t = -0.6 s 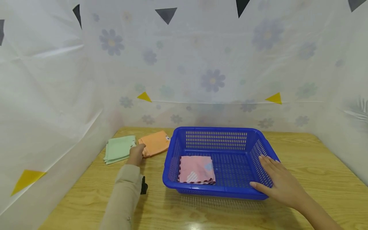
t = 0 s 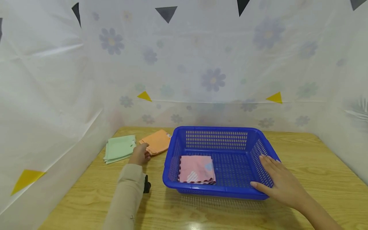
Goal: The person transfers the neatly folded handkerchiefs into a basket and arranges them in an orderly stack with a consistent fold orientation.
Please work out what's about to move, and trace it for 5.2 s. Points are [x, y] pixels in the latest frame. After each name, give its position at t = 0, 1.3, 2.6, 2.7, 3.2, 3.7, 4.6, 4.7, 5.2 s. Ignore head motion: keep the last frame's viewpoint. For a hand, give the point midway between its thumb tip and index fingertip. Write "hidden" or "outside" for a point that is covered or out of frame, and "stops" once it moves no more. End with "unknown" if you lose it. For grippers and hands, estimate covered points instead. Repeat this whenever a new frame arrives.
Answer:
left hand: [148, 146] [146, 145] [153, 145] [154, 145] [158, 147] [153, 147] stops

